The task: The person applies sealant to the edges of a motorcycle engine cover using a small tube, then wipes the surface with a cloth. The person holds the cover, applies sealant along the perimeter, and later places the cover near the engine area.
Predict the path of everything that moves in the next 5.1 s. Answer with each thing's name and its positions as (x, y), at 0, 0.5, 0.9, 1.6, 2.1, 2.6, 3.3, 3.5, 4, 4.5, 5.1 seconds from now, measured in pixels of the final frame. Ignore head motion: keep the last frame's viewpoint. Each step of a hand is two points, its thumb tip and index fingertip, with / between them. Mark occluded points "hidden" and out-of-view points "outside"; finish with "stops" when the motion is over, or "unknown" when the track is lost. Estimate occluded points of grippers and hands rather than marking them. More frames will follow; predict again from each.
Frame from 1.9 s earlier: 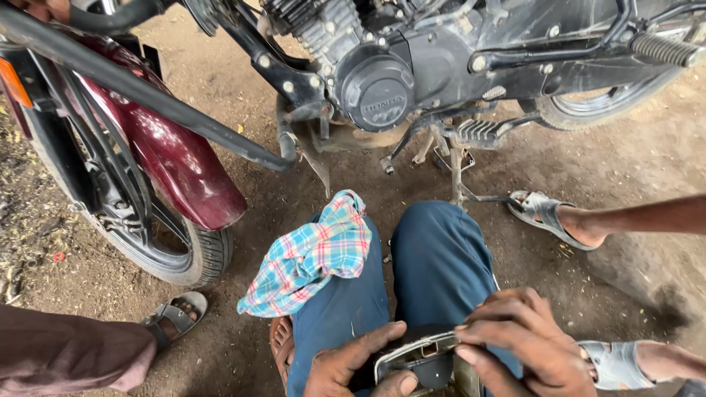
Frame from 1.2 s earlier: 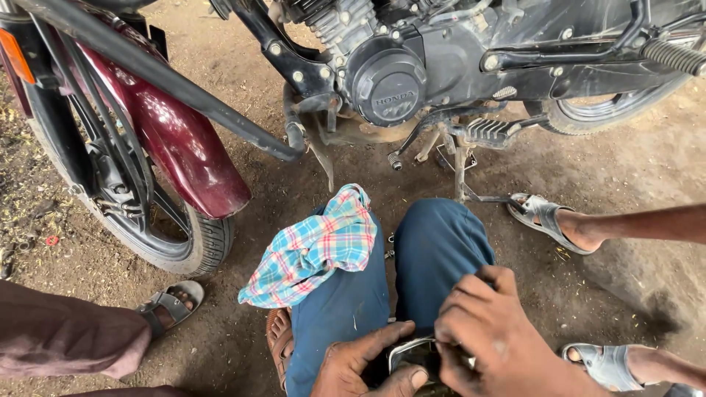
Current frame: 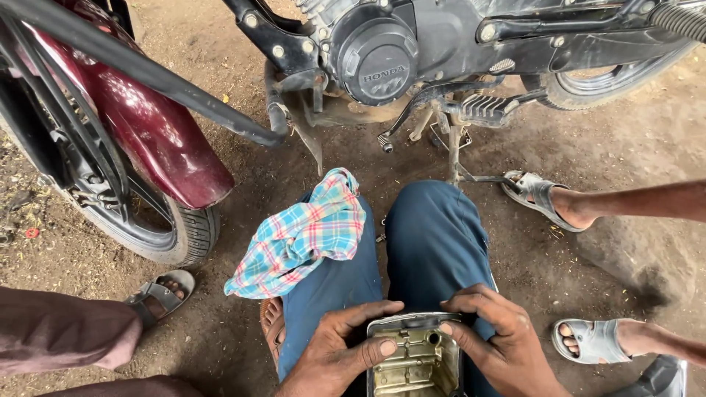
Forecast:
metal engine cover: (414, 362) (407, 356) (411, 359) (430, 366) (438, 376) (413, 331) (409, 318) (409, 315) (406, 320) (402, 333) (403, 322)
left hand: (390, 339)/(400, 311) (382, 319)/(393, 307) (389, 327)/(401, 311) (406, 358)/(414, 335) (416, 378)/(419, 350) (381, 291)/(391, 281) (366, 284)/(377, 264) (365, 288)/(374, 267) (362, 294)/(373, 272) (357, 292)/(375, 285) (368, 302)/(373, 298)
right hand: (444, 329)/(448, 312) (456, 317)/(448, 310) (457, 321)/(447, 313) (457, 363)/(449, 341) (463, 378)/(455, 356) (458, 290)/(438, 276) (447, 291)/(430, 266) (449, 287)/(427, 266) (458, 299)/(428, 278) (453, 294)/(421, 278) (427, 307)/(411, 294)

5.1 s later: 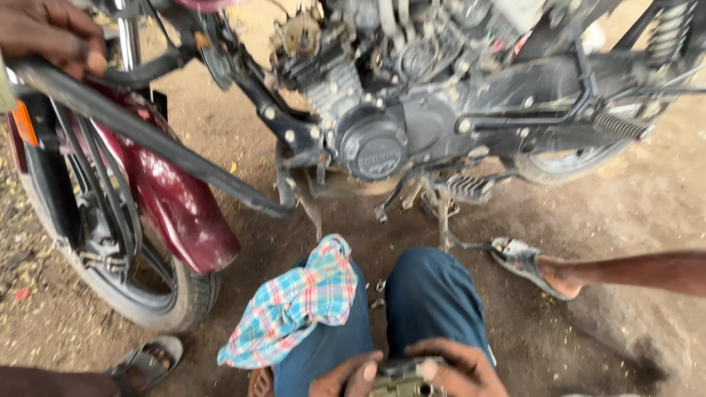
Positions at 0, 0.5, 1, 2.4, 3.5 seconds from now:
metal engine cover: (404, 383) hidden hidden outside (415, 396)

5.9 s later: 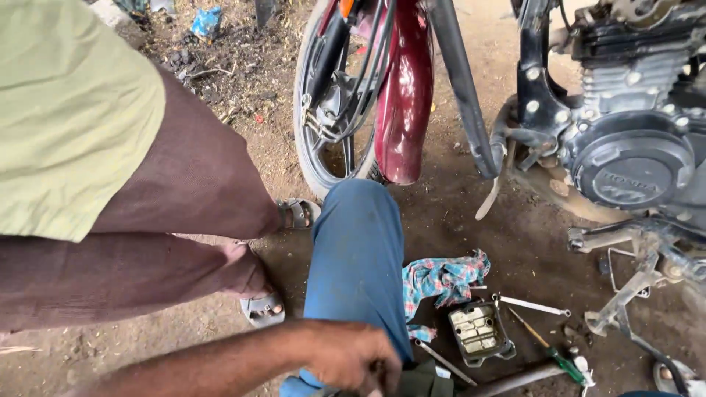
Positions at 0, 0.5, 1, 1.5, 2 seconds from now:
left hand: outside/(390, 394) (363, 394)/(378, 388) outside outside outside

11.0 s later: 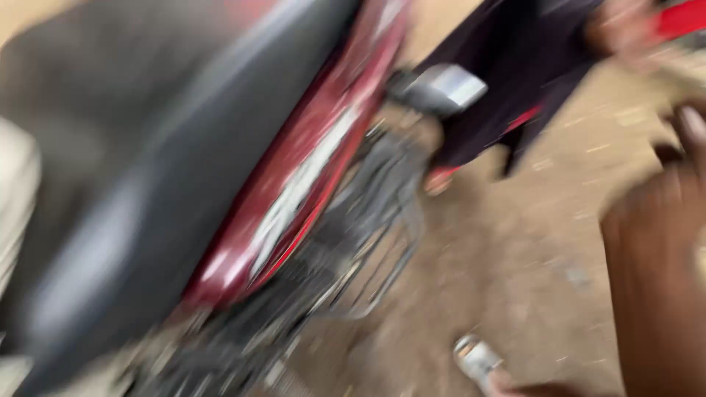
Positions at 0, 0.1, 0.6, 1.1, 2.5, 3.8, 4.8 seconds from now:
right hand: (676, 124)/(673, 106) (594, 259)/(592, 247) outside outside outside outside outside

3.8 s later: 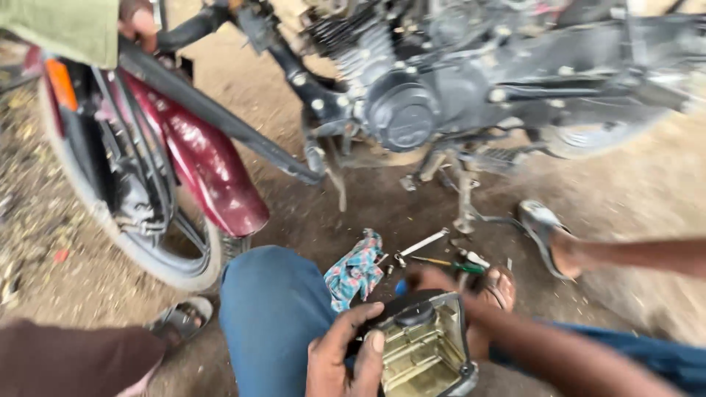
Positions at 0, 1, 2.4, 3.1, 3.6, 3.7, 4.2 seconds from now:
metal engine cover: (419, 351) outside hidden (477, 395) stops
small blue and white box: (403, 288) (556, 392) (534, 320) (568, 298) hidden hidden hidden
small sealant tube: hidden hidden hidden (470, 296) (530, 315) (532, 313) (539, 341)
left hand: (378, 335)/(378, 311) (471, 390)/(473, 373) (535, 356)/(514, 341) (465, 302)/(474, 292) (534, 315)/(536, 314) (527, 305)/(528, 310) (531, 341)/(575, 322)
right hand: (422, 284)/(417, 272) outside/(515, 383) (563, 346)/(549, 319) (576, 301)/(580, 277) (546, 327)/(545, 318) (546, 329)/(547, 312) (541, 341)/(523, 329)

